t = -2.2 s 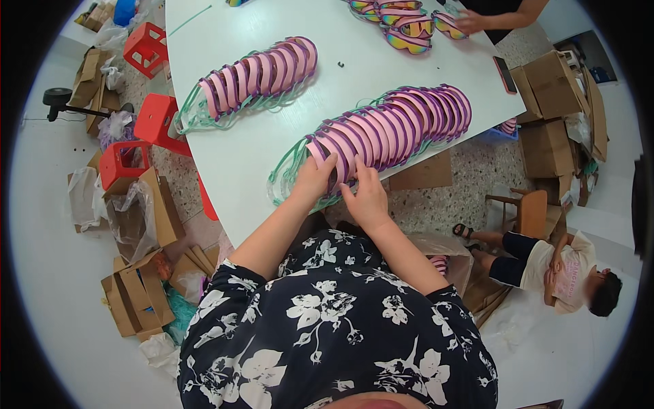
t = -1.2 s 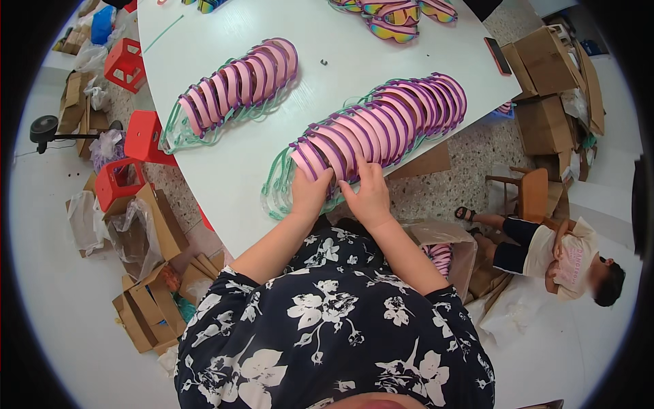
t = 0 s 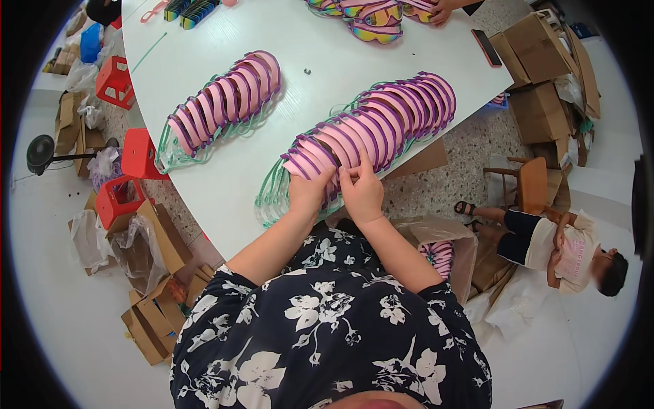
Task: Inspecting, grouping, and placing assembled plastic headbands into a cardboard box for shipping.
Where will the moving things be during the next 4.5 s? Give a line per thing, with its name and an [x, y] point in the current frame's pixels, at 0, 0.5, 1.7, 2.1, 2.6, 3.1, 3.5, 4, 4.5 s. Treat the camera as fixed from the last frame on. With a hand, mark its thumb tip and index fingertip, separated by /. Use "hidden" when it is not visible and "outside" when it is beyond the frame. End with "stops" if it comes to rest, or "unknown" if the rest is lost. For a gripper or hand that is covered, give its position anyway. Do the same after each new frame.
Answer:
right hand: [342, 170]/[362, 150] [341, 172]/[351, 152] [359, 157]/[369, 143] [357, 160]/[367, 144] [370, 146]/[383, 135] [372, 140]/[383, 135] [367, 145]/[383, 133] [384, 125]/[393, 124] [382, 121]/[393, 122]

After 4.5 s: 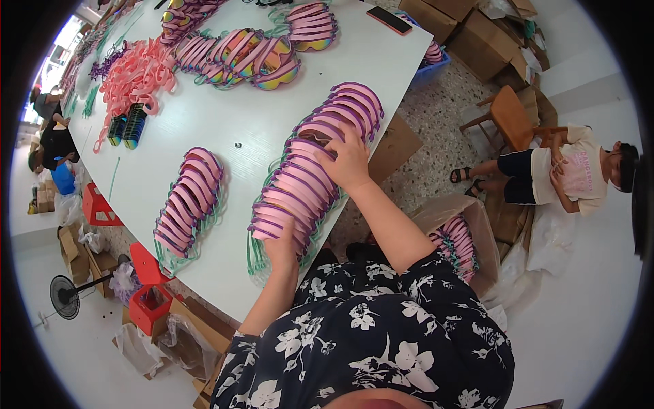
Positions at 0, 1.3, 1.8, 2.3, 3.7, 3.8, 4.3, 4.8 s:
long stack of pink and purple headbands: [307, 166] [309, 169] [309, 170] [306, 172] [306, 221] [306, 225] [330, 244] [417, 241]
left hand: [289, 218]/[277, 213] [277, 216]/[277, 212] [266, 211]/[271, 208] [277, 210]/[276, 204] [284, 254]/[279, 238] [281, 256]/[278, 243] [296, 266]/[293, 254] [384, 248]/[371, 234]
right hand: [317, 156]/[328, 150] [326, 141]/[342, 131] [328, 128]/[350, 109] [324, 135]/[349, 109] [323, 229]/[352, 193] [320, 233]/[347, 196] [347, 255]/[375, 221] [437, 257]/[456, 237]

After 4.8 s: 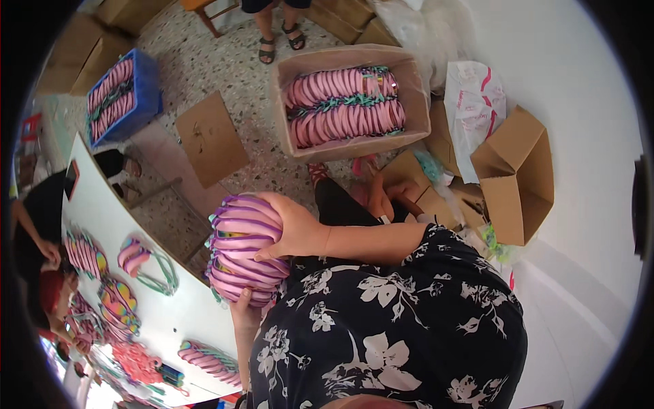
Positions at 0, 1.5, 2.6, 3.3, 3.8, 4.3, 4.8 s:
long stack of pink and purple headbands: [248, 248] [349, 105] [375, 115] stops
left hand: [245, 290]/[244, 270] [334, 117]/[326, 111] [372, 126]/[361, 126] [370, 126]/[355, 129] [374, 127]/[354, 131] [374, 126]/[356, 135] [367, 124]/[350, 133]
right hand: [260, 257]/[256, 196] [366, 105]/[380, 96] [387, 113]/[410, 112] [389, 110]/[404, 105] [381, 105]/[388, 97] [376, 107]/[388, 98] [375, 108]/[386, 99]

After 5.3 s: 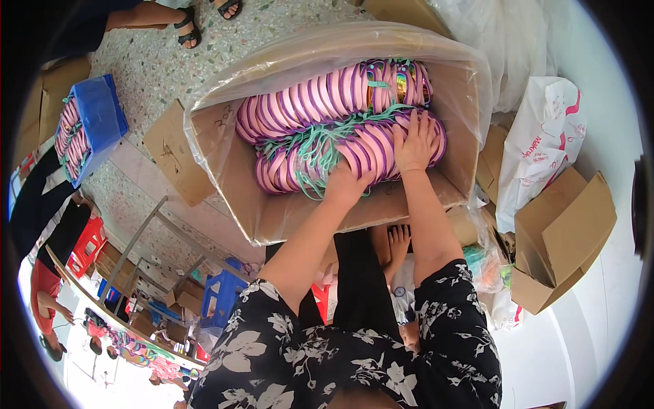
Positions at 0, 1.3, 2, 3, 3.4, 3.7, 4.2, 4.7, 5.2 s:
long stack of pink and purple headbands: [380, 149] [375, 149] [370, 151] [365, 151] stops
left hand: [368, 174]/[345, 165] [347, 211]/[343, 196] [403, 171]/[400, 132] [427, 149]/[429, 123] [428, 150]/[434, 130] [434, 155]/[434, 139] [424, 157]/[427, 141] [421, 156]/[425, 142] [417, 160]/[425, 143]
right hand: [395, 128]/[415, 112] [414, 119]/[425, 109] [410, 134]/[421, 121] [437, 151]/[432, 151] [433, 153]/[430, 152] [433, 157]/[431, 154] [435, 154]/[436, 153] stops

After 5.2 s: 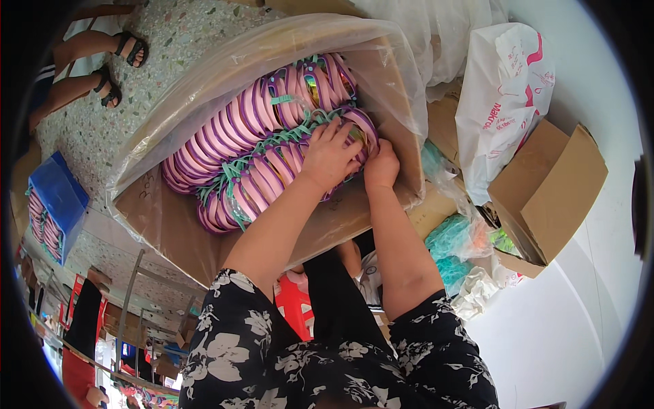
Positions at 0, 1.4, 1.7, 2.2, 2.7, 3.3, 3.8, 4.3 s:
long stack of pink and purple headbands: [296, 167] [298, 165] [298, 166] [302, 168] [296, 167] [299, 164] [288, 188] [288, 188]
left hand: [355, 164]/[359, 143] [369, 153]/[363, 122] [327, 180]/[314, 148] [323, 200]/[310, 164] [312, 197]/[281, 163] [315, 188]/[287, 156] [282, 242]/[253, 213] [232, 349]/[213, 340]
right hand: [374, 145]/[379, 143] [377, 150]/[380, 146] [351, 132]/[366, 112] [343, 134]/[360, 113] [311, 154]/[327, 125] [308, 153]/[327, 126] [308, 188]/[330, 159] [284, 297]/[279, 280]

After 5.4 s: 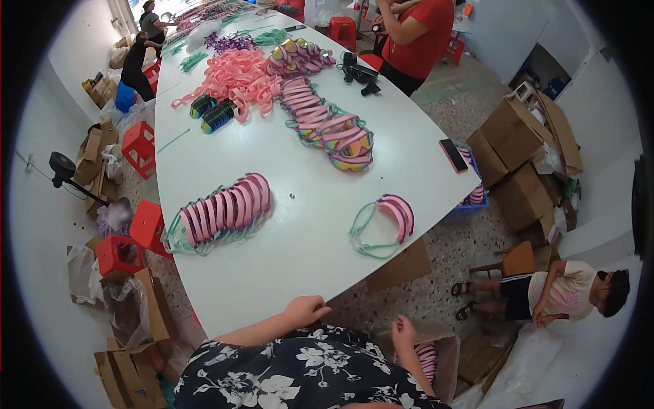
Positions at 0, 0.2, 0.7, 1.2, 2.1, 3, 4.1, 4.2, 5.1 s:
small bunch of pink and purple headbands: [399, 215] [399, 215] [399, 215] [399, 215] [401, 213] [307, 244] [176, 269] [175, 267] [193, 227]
left hand: [330, 311]/[322, 309] [305, 298]/[295, 299] [294, 292]/[288, 302] [293, 290]/[287, 301] [256, 274]/[255, 282] [325, 250]/[320, 242] [171, 268]/[180, 263] [169, 264]/[179, 260] [184, 215]/[190, 224]
right hand: [393, 325]/[399, 318] [355, 297]/[357, 291] [327, 292]/[327, 287] [326, 285]/[328, 287] [398, 229]/[419, 205] [319, 264]/[329, 234] [188, 278]/[186, 259] [186, 275]/[185, 257] [196, 254]/[193, 234]

